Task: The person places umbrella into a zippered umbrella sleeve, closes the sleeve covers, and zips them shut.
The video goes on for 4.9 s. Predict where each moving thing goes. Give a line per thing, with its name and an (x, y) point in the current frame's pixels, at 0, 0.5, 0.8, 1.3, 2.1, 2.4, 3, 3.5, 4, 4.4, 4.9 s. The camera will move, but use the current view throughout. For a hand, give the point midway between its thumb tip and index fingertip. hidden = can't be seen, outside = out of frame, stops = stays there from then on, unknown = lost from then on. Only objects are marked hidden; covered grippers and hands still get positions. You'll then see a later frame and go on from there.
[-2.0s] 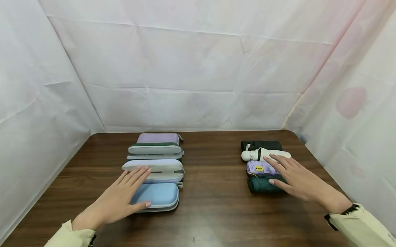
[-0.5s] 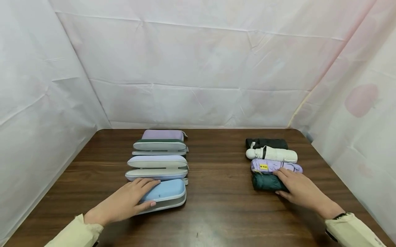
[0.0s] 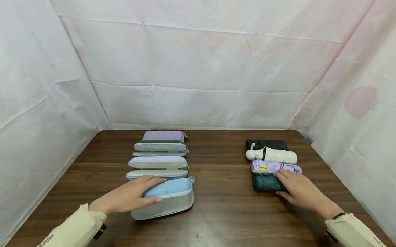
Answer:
light blue zippered case: (163, 197) (197, 190) (214, 187) (215, 185) (215, 184) (217, 185) (219, 186) (220, 188) (220, 189) (220, 190) (221, 193)
dark green folded umbrella: (275, 183) (275, 183) (276, 184) (277, 184) (256, 188) (242, 188) (222, 192) (219, 196) (219, 195) (220, 200) (220, 200)
left hand: (162, 190) (199, 178) (216, 175) (218, 174) (219, 172) (221, 172) (222, 174) (223, 177) (224, 179) (224, 180) (225, 191)
right hand: (275, 186) (276, 186) (275, 187) (275, 186) (256, 189) (242, 189) (222, 190) (216, 193) (215, 196) (237, 188) (231, 191)

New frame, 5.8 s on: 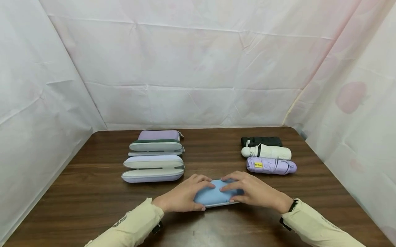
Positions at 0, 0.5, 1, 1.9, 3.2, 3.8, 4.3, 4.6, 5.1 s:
light blue zippered case: (215, 193) (215, 193) (215, 192) (214, 192) (214, 196) (214, 198) (213, 200) (209, 200) (207, 198)
left hand: (210, 199) (196, 182) (190, 185) (182, 191) (188, 195) (194, 201) (194, 200) (192, 201) (185, 201)
right hand: (224, 199) (225, 199) (224, 198) (221, 197) (215, 200) (211, 191) (205, 189) (211, 191) (214, 193)

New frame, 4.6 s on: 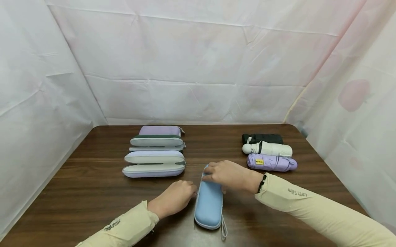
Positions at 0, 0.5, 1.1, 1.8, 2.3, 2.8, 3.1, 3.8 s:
light blue zippered case: (210, 196) (209, 194) (211, 193) (212, 189) (213, 186) (213, 187) stops
left hand: (193, 197) (187, 196) (182, 195) (179, 193) (181, 197) (186, 203) (186, 206) (191, 189)
right hand: (213, 188) (215, 189) (217, 188) (220, 188) (220, 187) (220, 187) (221, 188) (233, 188)

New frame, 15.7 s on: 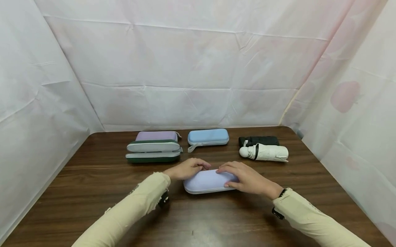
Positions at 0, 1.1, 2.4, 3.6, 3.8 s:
left hand: (206, 169) (191, 175) (177, 183) (193, 187) (192, 186)
right hand: (220, 181) (219, 181) (219, 180) (215, 176) (209, 181)

